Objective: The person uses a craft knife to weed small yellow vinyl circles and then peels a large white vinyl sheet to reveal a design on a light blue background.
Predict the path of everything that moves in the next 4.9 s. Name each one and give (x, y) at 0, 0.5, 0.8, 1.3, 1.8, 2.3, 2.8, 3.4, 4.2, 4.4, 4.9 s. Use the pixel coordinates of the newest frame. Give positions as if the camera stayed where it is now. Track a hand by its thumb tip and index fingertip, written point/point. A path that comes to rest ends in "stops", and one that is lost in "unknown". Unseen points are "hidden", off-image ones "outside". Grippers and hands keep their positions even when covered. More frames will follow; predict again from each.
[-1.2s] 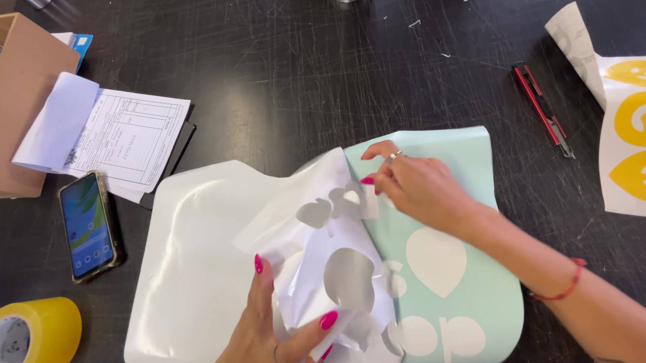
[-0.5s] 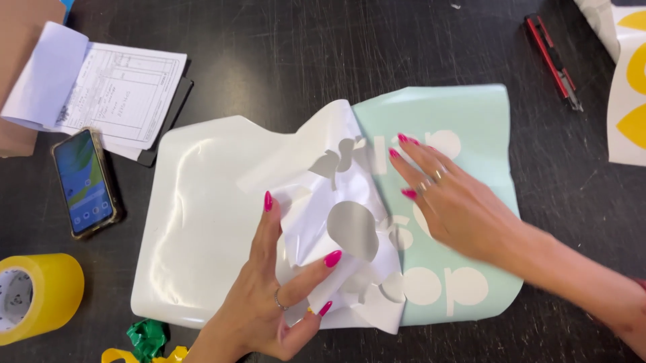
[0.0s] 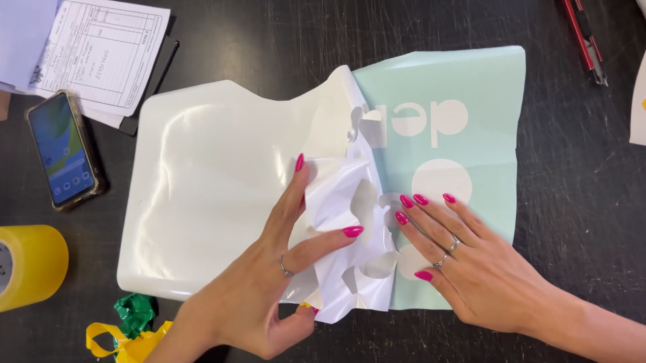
white vinyl sheet: (278, 192) (273, 197) (279, 192) (279, 194) (278, 197) (280, 187) (279, 194) (270, 192) (263, 195) stops
left hand: (315, 301)/(354, 238) (321, 308)/(365, 235) (333, 321)/(369, 250) (341, 242)/(297, 146) (322, 217)/(284, 136) (329, 275)/(333, 240) (312, 283)/(317, 214) (324, 272)/(338, 200) (323, 282)/(363, 197) (311, 286)/(344, 207) (259, 233)/(206, 150)
right hand: (419, 274)/(396, 220) (450, 273)/(410, 271) (450, 281)/(410, 271) (434, 280)/(404, 258) (420, 243)/(393, 232) (413, 242)/(385, 221) (411, 246)/(383, 217) (406, 247)/(383, 208) (399, 251)/(382, 205) (399, 248)/(378, 201) (400, 243)/(379, 202)

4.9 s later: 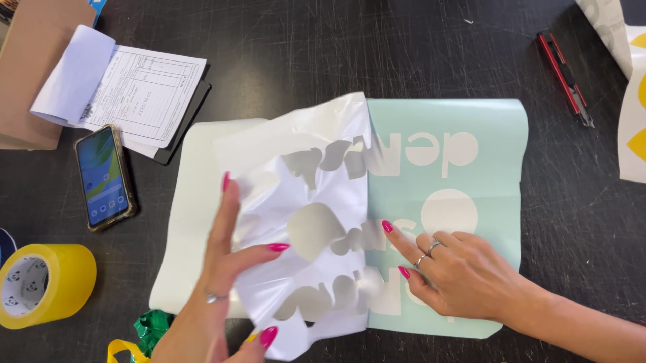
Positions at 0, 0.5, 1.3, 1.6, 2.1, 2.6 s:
white vinyl sheet: (283, 222) (275, 208) (278, 189) (274, 194) (282, 184) (270, 183)
light blue backing sheet with white lettering: (446, 213) (444, 212) (431, 188) (428, 191) (447, 193) (446, 187)
left hand: (278, 255)/(234, 179) (291, 228)/(249, 156) (324, 188)/(278, 107) (320, 287)/(331, 203) (314, 250)/(301, 176) (286, 222)/(290, 203)
right hand: (408, 268)/(388, 229) (409, 269)/(398, 219) (376, 189)/(372, 134) (374, 190)/(371, 136) (525, 65)/(532, 40) (551, 125)/(520, 110)

